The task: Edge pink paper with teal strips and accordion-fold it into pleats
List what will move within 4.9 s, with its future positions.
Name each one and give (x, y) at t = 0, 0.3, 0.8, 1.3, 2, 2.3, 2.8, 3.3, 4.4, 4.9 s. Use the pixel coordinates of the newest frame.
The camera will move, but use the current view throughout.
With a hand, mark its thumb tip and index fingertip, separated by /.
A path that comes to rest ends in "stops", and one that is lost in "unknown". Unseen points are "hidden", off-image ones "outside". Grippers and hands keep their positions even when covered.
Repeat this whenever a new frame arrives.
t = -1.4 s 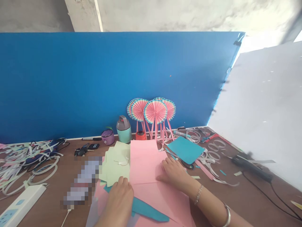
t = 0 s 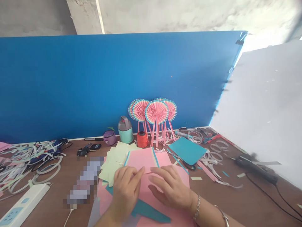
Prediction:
pink paper sheet with teal edges: (142, 160) (142, 162) (145, 165) stops
left hand: (136, 175)/(145, 169) (144, 181)/(148, 184) (137, 188)/(140, 195) (130, 190)/(135, 195) (129, 183)/(130, 188) (129, 182)/(130, 187) (128, 183)/(130, 188) (133, 190)/(151, 184) (133, 194)/(138, 196) (130, 182)/(135, 188)
right hand: (156, 183)/(152, 182) (159, 177)/(159, 182) (168, 181)/(165, 183) (169, 182)/(167, 183) (167, 177)/(170, 178) (167, 176)/(169, 177) (167, 176)/(169, 176) (167, 176)/(167, 176) (165, 192)/(164, 192) (170, 185)/(168, 189)

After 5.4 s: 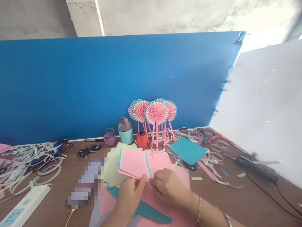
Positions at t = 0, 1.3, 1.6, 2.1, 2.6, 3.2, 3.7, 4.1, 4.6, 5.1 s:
pink paper sheet with teal edges: (134, 164) (145, 166) (145, 165) (144, 165) (145, 165) (145, 164) (145, 165) (145, 163) (124, 160) (146, 163)
left hand: (144, 175)/(141, 192) (137, 184)/(140, 189) (135, 182)/(137, 188) (134, 179)/(134, 184) (133, 181)/(134, 185) (142, 185)/(151, 182) (129, 196)/(134, 197) (129, 181)/(132, 187) (133, 176)/(138, 176) (138, 183)/(146, 173)
right hand: (155, 182)/(152, 186) (167, 181)/(166, 181) (165, 176)/(169, 180) (164, 174)/(168, 176) (165, 175)/(167, 176) (161, 185)/(159, 188) (166, 188)/(165, 192) (165, 177)/(164, 181) (159, 181)/(150, 182) (157, 178)/(156, 183)

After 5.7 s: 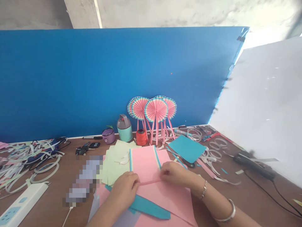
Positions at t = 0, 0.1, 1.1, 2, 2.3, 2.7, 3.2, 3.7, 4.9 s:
pink paper sheet with teal edges: (145, 165) (144, 165) (144, 165) (145, 164) (145, 164) (143, 158) (145, 161) (145, 163) (145, 164)
left hand: (135, 182)/(138, 189) (134, 181)/(137, 187) (133, 180)/(137, 185) (135, 194)/(140, 190) (129, 192)/(135, 194) (138, 178)/(143, 183) (131, 173)/(136, 156) (139, 180)/(144, 186) (133, 178)/(136, 182)
right hand: (166, 177)/(165, 180) (166, 175)/(165, 178) (166, 174)/(165, 177) (163, 193)/(160, 193) (164, 186)/(160, 187) (159, 174)/(156, 178) (155, 187)/(146, 184) (160, 175)/(159, 181) (162, 173)/(165, 176)

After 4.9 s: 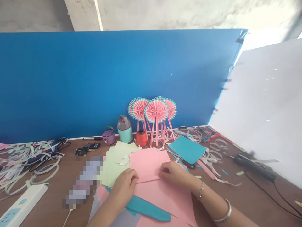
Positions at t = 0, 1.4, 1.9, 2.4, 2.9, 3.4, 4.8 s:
pink paper sheet with teal edges: (145, 165) (145, 164) (145, 165) (145, 165) (142, 159) (134, 152) (144, 165)
left hand: (134, 179)/(137, 183) (139, 188)/(148, 180) (138, 191)/(144, 186) (125, 189)/(129, 193) (145, 176)/(143, 192) (127, 170)/(131, 156) (133, 180)/(136, 183)
right hand: (163, 174)/(165, 177) (164, 176)/(160, 178) (162, 194)/(155, 178) (164, 185)/(163, 190) (159, 173)/(159, 179) (160, 182)/(154, 182) (164, 173)/(162, 176)

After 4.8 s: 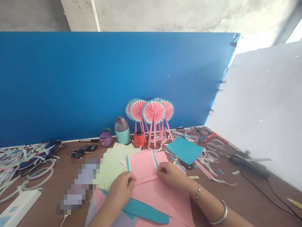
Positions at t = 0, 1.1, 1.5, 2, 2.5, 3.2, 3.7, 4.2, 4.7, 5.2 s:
pink paper sheet with teal edges: (143, 167) (143, 167) (143, 167) (143, 168) (145, 168) (145, 169) (146, 160) (134, 159) (143, 168) (144, 168)
left hand: (131, 182)/(134, 185) (130, 184)/(134, 188) (130, 184)/(135, 188) (134, 184)/(141, 184) (141, 195)/(144, 184) (133, 193)/(143, 182) (133, 170)/(131, 174) (124, 174)/(131, 159) (136, 183)/(141, 184) (131, 182)/(136, 185)
right hand: (163, 174)/(160, 177) (164, 176)/(162, 178) (164, 176)/(162, 178) (163, 174)/(159, 172) (153, 194)/(149, 185) (158, 193)/(155, 186) (160, 176)/(157, 177) (156, 187)/(149, 185) (160, 178)/(159, 182) (162, 175)/(160, 177)

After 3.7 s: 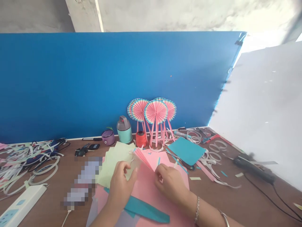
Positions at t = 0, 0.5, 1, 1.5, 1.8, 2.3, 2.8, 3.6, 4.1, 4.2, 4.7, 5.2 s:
pink paper sheet with teal edges: (147, 160) (135, 159) (144, 167) stops
left hand: (135, 169)/(132, 173) (125, 173)/(132, 158) (137, 182)/(142, 184) (132, 181)/(137, 184) (132, 179)/(136, 182) (129, 182)/(132, 185) (128, 182)/(131, 184) (129, 182)/(142, 176) (133, 183)/(141, 179) (134, 178)/(138, 181) (134, 178)/(133, 185) (131, 180)/(133, 184)
right hand: (161, 176)/(158, 177) (157, 186)/(150, 185) (161, 178)/(160, 182) (163, 175)/(161, 177) (162, 173)/(161, 177) (162, 173)/(162, 175) (162, 173)/(161, 175) (162, 174)/(157, 175) (162, 181)/(155, 182) (162, 180)/(154, 180) (163, 181)/(155, 181) (164, 180)/(156, 182)

